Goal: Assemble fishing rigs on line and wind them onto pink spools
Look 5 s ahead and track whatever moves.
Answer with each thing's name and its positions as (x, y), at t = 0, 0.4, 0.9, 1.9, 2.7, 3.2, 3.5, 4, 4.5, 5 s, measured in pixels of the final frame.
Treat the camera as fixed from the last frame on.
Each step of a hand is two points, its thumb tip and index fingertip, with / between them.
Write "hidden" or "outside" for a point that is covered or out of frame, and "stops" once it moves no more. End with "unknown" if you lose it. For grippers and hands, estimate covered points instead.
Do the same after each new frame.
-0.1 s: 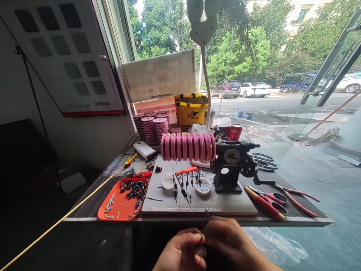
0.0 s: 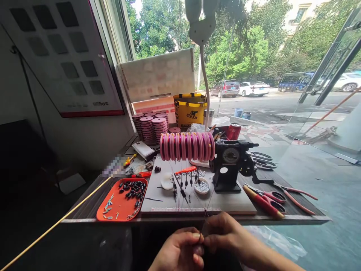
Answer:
fishing line rig with swivel and black beads: (201, 236) (197, 233) (181, 220) (200, 232) (202, 235) (205, 237) (205, 236) (202, 238) stops
left hand: (200, 237)/(199, 234) (196, 236)/(198, 244) (188, 234)/(198, 231) (199, 234)/(191, 234) (203, 237)/(203, 246) (204, 243)/(203, 244) (204, 240)/(203, 243) (202, 249)/(200, 242) (196, 253)/(200, 244) (197, 253)/(200, 244)
right hand: (201, 243)/(207, 249) (205, 257)/outside (177, 218)/(177, 220) (203, 248)/(206, 252) (214, 259)/(217, 263) (211, 228)/(227, 249) (210, 231)/(213, 244) (204, 232)/(210, 240) (199, 233)/(205, 241) (201, 234)/(206, 244)

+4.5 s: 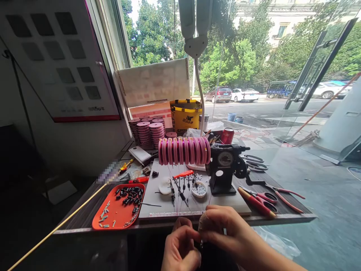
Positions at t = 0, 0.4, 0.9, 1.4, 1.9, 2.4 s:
fishing line rig with swivel and black beads: (201, 241) (201, 241) (201, 237) (202, 238) (202, 224) (194, 222)
left hand: (196, 256)/(199, 246) (197, 256)/(199, 246) (203, 238)/(200, 244) (205, 239)/(201, 238) (201, 229)/(203, 234) (195, 225)/(191, 236)
right hand: (199, 235)/(204, 243) (200, 236)/(205, 245) (204, 236)/(210, 243) (208, 240)/(213, 250) (213, 205)/(217, 222) (208, 211)/(210, 224)

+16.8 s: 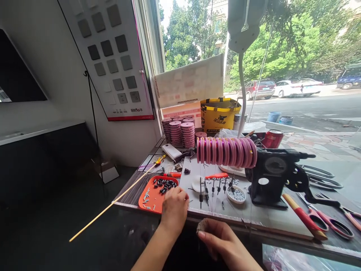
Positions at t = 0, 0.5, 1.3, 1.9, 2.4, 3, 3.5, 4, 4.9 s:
fishing line rig with swivel and black beads: (192, 207) (196, 200) (196, 211) (198, 232) (199, 232) (201, 196) (198, 189) (196, 193) (199, 211)
left hand: (188, 195)/(193, 200) (197, 198)/(201, 210) (201, 220)/(206, 236) (201, 242)/(203, 220) (203, 243)/(203, 218) (201, 182)/(202, 183) (203, 191)/(203, 197) (198, 198)/(198, 206) (204, 213)/(205, 218)
right hand: (198, 231)/(203, 239) (205, 216)/(207, 217) (197, 179)/(199, 185) (195, 202)/(196, 204) (198, 235)/(200, 241) (197, 230)/(201, 232) (198, 180)/(204, 192) (195, 185)/(202, 196) (199, 211)/(204, 216)

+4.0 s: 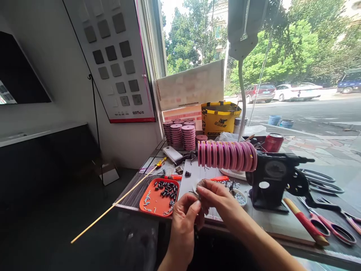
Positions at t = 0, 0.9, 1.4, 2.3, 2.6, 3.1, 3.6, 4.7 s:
fishing line rig with swivel and black beads: (197, 196) (200, 213) (200, 209) (201, 212) (201, 214) (201, 216) (203, 194) (201, 187)
left hand: (199, 201)/(200, 208) (206, 216)/(207, 221) (203, 212)/(205, 220) (206, 215)/(207, 223) (205, 216)/(206, 223) (206, 219)/(206, 223) (206, 219)/(205, 197) (204, 190)/(204, 190)
right hand: (196, 187)/(203, 198) (201, 213)/(205, 219) (199, 208)/(205, 213) (201, 211)/(203, 217) (202, 213)/(206, 220) (201, 215)/(209, 222) (200, 184)/(203, 190) (202, 185)/(204, 190)

